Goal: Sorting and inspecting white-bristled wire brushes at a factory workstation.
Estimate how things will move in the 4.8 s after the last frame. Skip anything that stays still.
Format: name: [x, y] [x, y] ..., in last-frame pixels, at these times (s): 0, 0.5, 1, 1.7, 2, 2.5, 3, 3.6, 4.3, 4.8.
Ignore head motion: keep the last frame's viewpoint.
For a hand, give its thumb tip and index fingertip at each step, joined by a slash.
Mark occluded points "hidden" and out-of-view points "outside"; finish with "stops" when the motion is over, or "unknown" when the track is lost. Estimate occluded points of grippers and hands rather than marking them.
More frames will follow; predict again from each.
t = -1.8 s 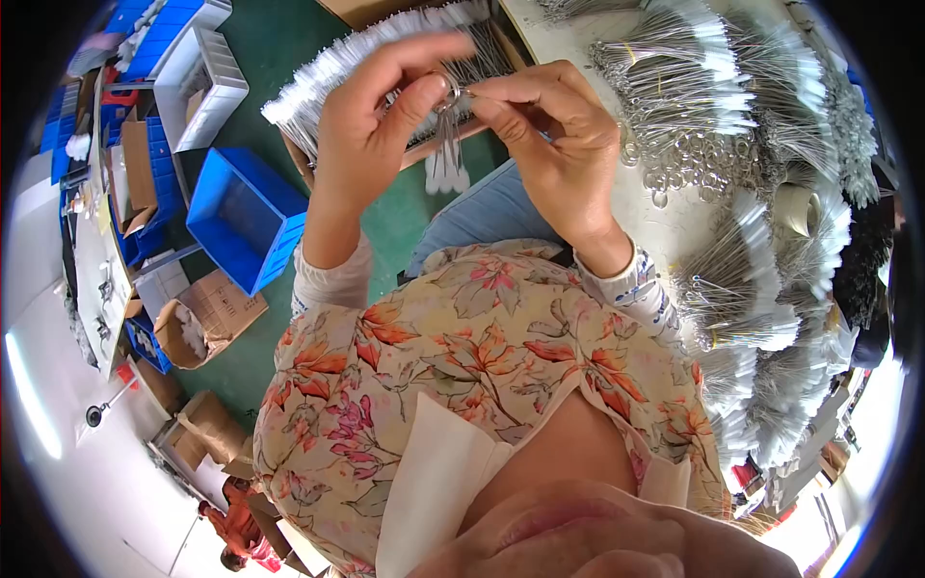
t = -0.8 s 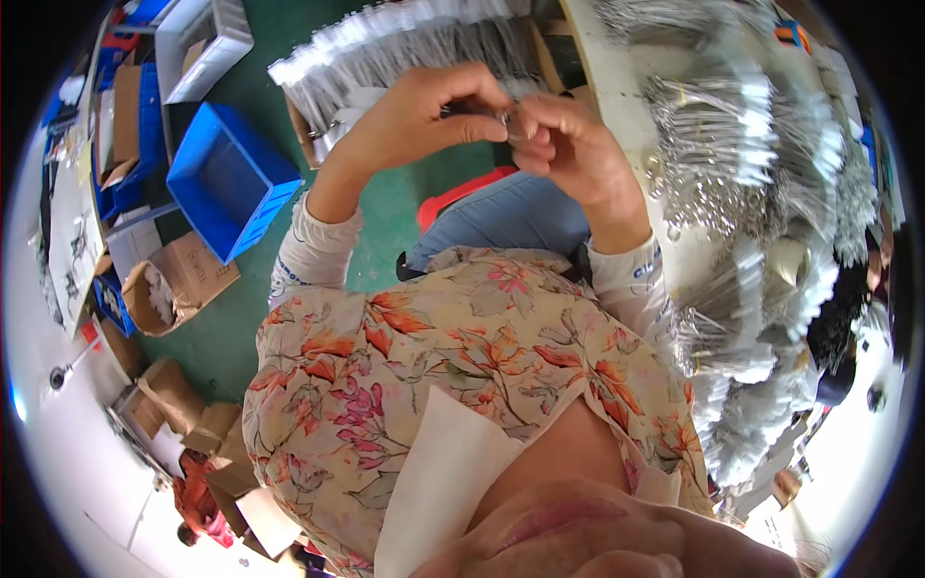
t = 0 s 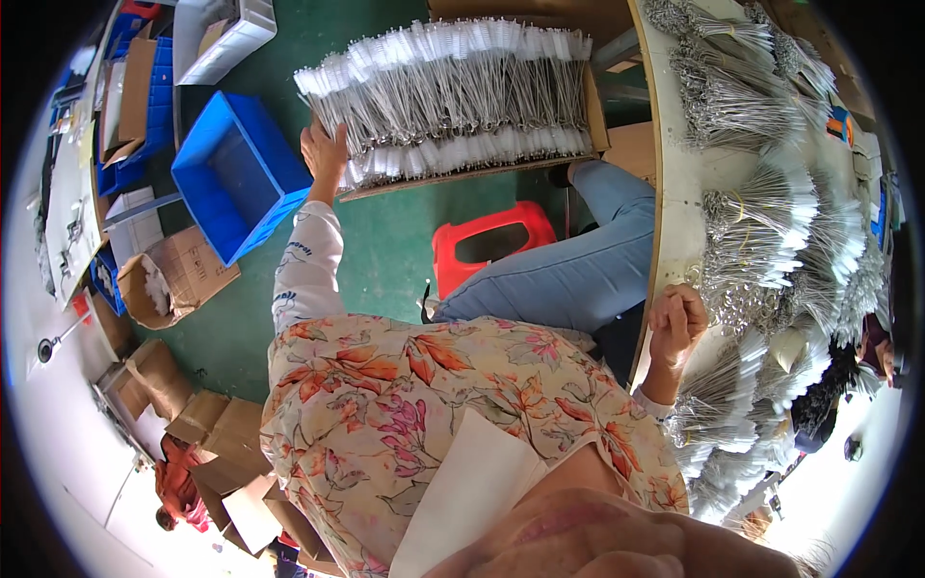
bunch of white-bristled wire brushes: hidden hidden hidden hidden hidden hidden [843, 302] [799, 304] [798, 377] [704, 391]
left hand: [345, 125]/[322, 122] [361, 102]/[319, 99] outside [813, 205]/[814, 198] [824, 221]/[824, 216] [819, 257]/[818, 242] [840, 309]/[836, 303] [794, 333]/[776, 340] [785, 400]/[795, 404] [726, 398]/[751, 415]
right hand: [675, 295]/[668, 292] [666, 297]/[660, 293] [684, 349]/[684, 342] [786, 410]/[785, 405] [793, 363]/[791, 364] [798, 474]/[795, 469] [764, 488]/[761, 488] [768, 410]/[765, 411] [796, 419]/[801, 399] [766, 401]/[772, 391]

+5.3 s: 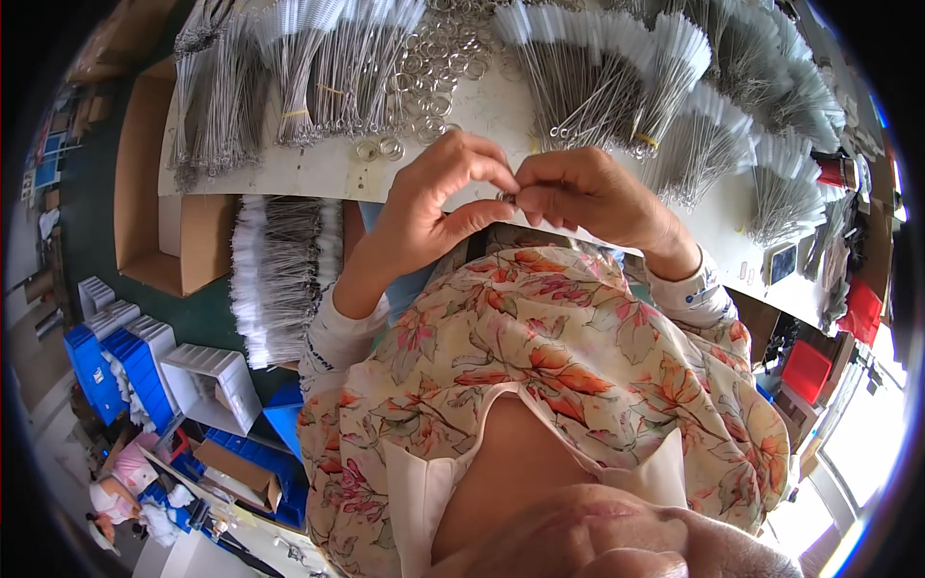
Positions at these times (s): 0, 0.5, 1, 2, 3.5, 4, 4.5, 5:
bunch of white-bristled wire brushes: [578, 205] [672, 196] [656, 109] [591, 159] [532, 182] stops
metal key ring: hidden [452, 62] [521, 16] [473, 159] [432, 176] stops
bunch of white-bristled wire brushes: hidden hidden hidden hidden hidden [189, 63] [198, 70] [305, 14]
left hand: [516, 226]/[510, 160] [452, 66]/[462, 59] [516, 40]/[503, 38] [468, 172]/[483, 139] [352, 51]/[345, 55] [204, 90]/[195, 94] [208, 95]/[205, 100] [285, 28]/[299, 21]
right hand: [522, 196]/[522, 207] [600, 188]/[597, 192] [612, 112]/[596, 112] [505, 201]/[492, 187] [556, 55]/[568, 56] [779, 79]/[769, 70] [742, 170]/[745, 169] [724, 151]/[724, 154]

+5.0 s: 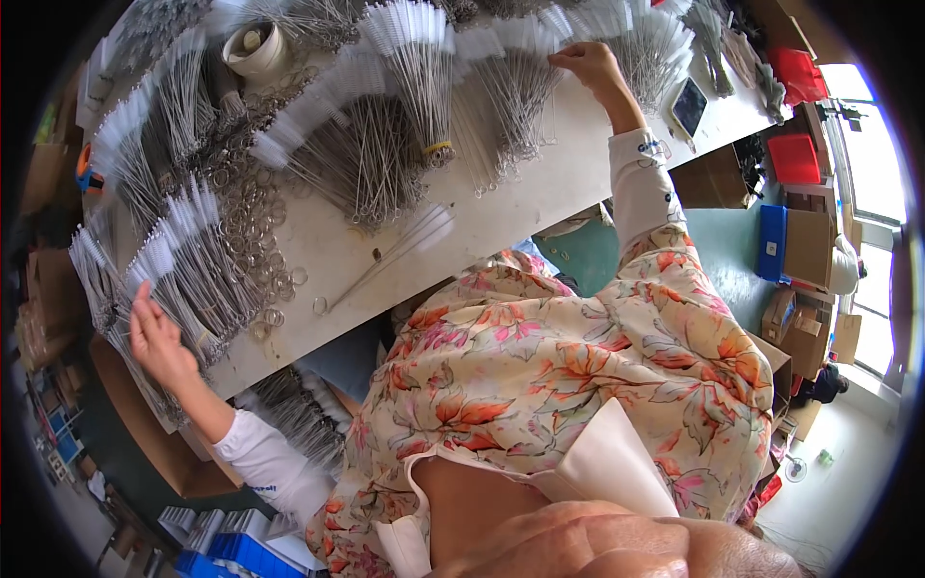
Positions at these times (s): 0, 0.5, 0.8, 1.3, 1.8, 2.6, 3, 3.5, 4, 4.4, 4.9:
bunch of white-bristled wire brushes: [387, 260] [387, 260] [387, 260] hidden hidden [334, 308] [331, 303] [305, 318] [300, 312] [293, 350] [215, 357]
metal key ring: [321, 305] hidden hidden hidden hidden [297, 309] [289, 290] [267, 287] [268, 293] [274, 325] [198, 346]
bunch of white-bristled wire brushes: [142, 277] [266, 190] [314, 341] [342, 323] [411, 307] [362, 302] [329, 293] [303, 312] hidden hidden hidden
left hand: [138, 301]/[144, 283] [301, 222]/[281, 194] [283, 294]/[277, 281] [354, 402]/[183, 273] [354, 329]/[330, 320] [273, 332]/[271, 317] [279, 320]/[249, 299] [243, 321]/[220, 302] [233, 324]/[241, 309] [243, 361]/[247, 341] [187, 420]/[195, 398]
right hand: [552, 57]/[558, 58] [274, 226]/[249, 205] [274, 236]/[263, 255] [288, 345]/[286, 348] [378, 326]/[383, 326] [322, 323]/[323, 320] [285, 276]/[287, 286] [271, 319]/[267, 311] [275, 306]/[270, 301] [269, 351]/[264, 343] [244, 393]/[209, 370]

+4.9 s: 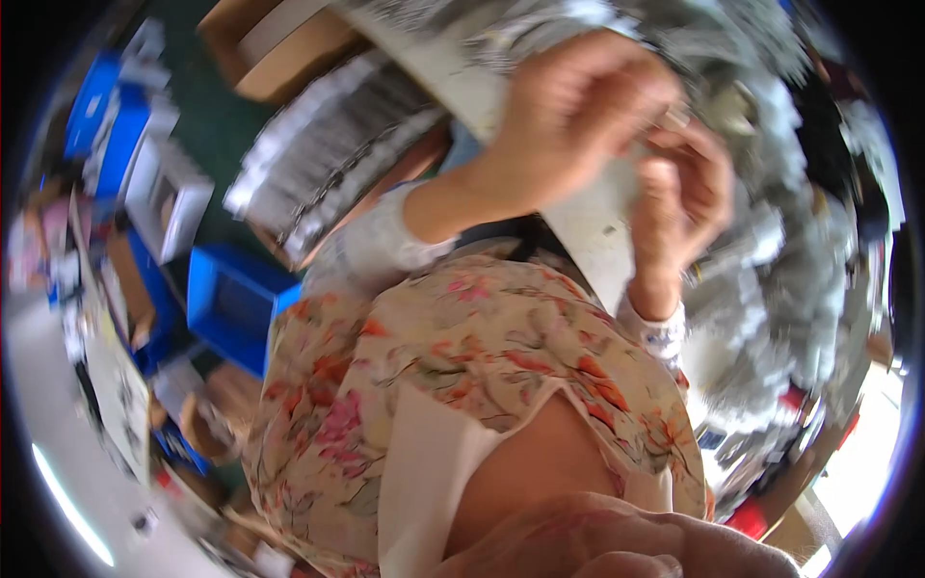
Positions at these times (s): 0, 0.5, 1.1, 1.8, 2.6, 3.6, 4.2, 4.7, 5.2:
bunch of white-bristled wire brushes: [658, 127] [330, 165] [264, 200] [254, 212] [261, 212] hidden hidden hidden hidden
left hand: [656, 90]/[664, 108] [428, 197]/[428, 186] [298, 230]/[298, 230] [275, 212]/[271, 222] [268, 218]/[266, 224] [256, 214]/[237, 218] [261, 201]/[246, 197] [212, 164]/[187, 152] outside
right hand: [632, 155]/[666, 127] [517, 211]/[516, 207] [541, 199]/[535, 203] [549, 193]/[542, 199] [555, 184]/[546, 192] [559, 185]/[551, 192] [567, 188]/[555, 193] [534, 190]/[524, 192] [715, 252]/[715, 238]

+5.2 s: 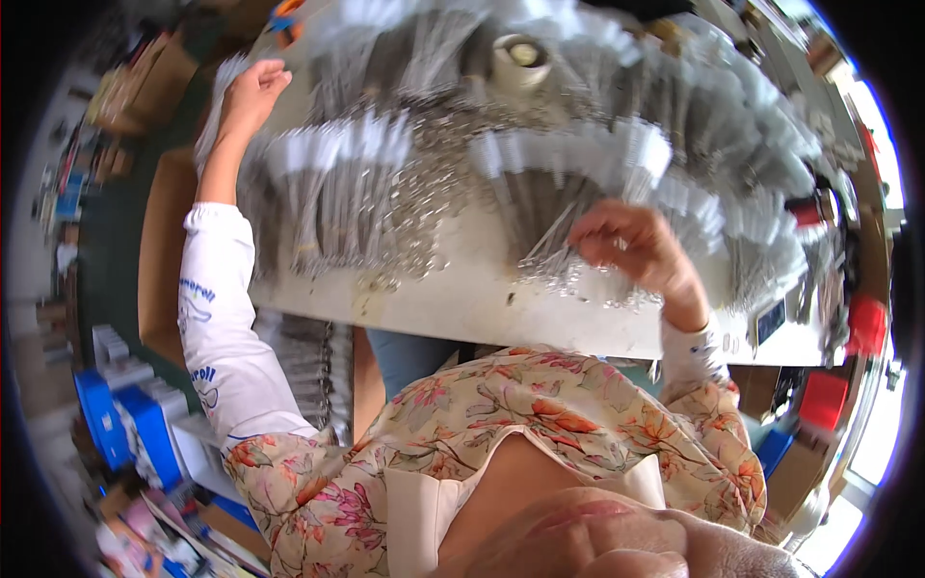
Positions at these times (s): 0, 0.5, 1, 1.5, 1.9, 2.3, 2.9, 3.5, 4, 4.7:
bunch of white-bristled wire brushes: hidden hidden hidden [280, 3] [377, 15] outside [448, 88] [505, 260] [574, 307] [620, 326]
left hand: [287, 74]/[279, 66] [292, 73]/[287, 80] [296, 66]/[286, 72] [282, 18]/[284, 16] [401, 39]/[389, 42] outside [451, 120]/[473, 139] [543, 235]/[548, 226] [517, 369]/[513, 275] [449, 222]/[441, 219]
right hand: [585, 250]/[575, 237] [588, 40]/[588, 44] [681, 8]/[667, 11] [635, 80]/[643, 85] [724, 119]/[718, 124] [740, 120]/[737, 123] [766, 79]/[755, 75] [569, 184]/[529, 185] [521, 327]/[507, 315] [558, 320]/[559, 315]

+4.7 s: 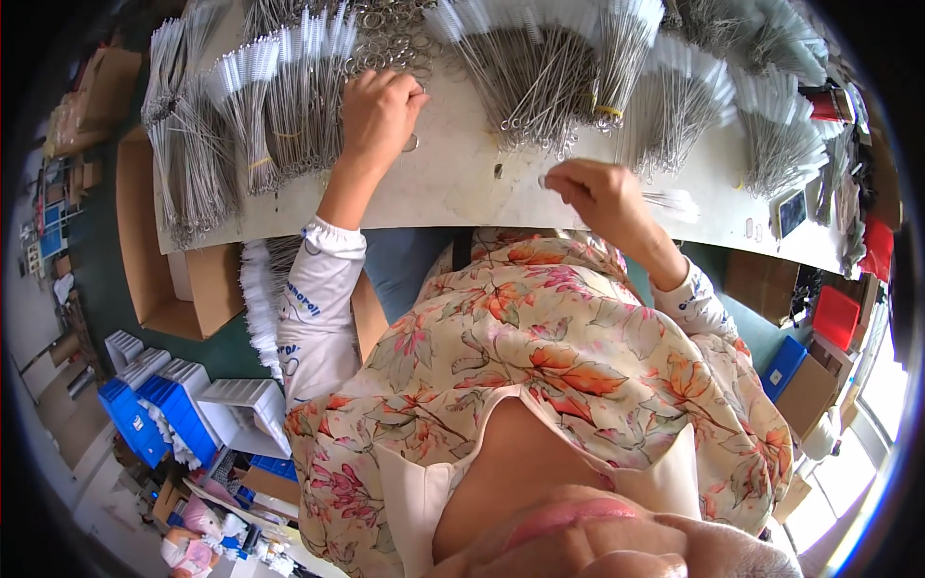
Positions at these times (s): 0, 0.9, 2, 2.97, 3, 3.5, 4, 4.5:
bunch of white-bristled wire brushes: [629, 197] [527, 174] [511, 183] [511, 170] [506, 171] [513, 174] stops
metal key ring: [416, 95] [439, 136] [429, 160] [409, 182] [408, 182] [423, 160] stops
few thin wire brushes: hidden hidden hidden hidden hidden [289, 77] [197, 114] [149, 91]
thin white-tipped wire brush: hidden hidden hidden hidden hidden [484, 50] [735, 43] [679, 61]
left hand: [422, 95]/[412, 93] [425, 134]/[425, 113] [425, 171]/[414, 127] [328, 84]/[318, 84] [313, 83]/[297, 90] [293, 69]/[290, 69] [212, 133]/[203, 146] [170, 112]/[171, 103]
right hand: [556, 184]/[558, 180] [461, 182]/[456, 171] [480, 140]/[460, 158] [430, 179]/[428, 175] [426, 185]/[425, 181] [484, 40]/[489, 33] [738, 33]/[727, 27] [681, 84]/[679, 86]

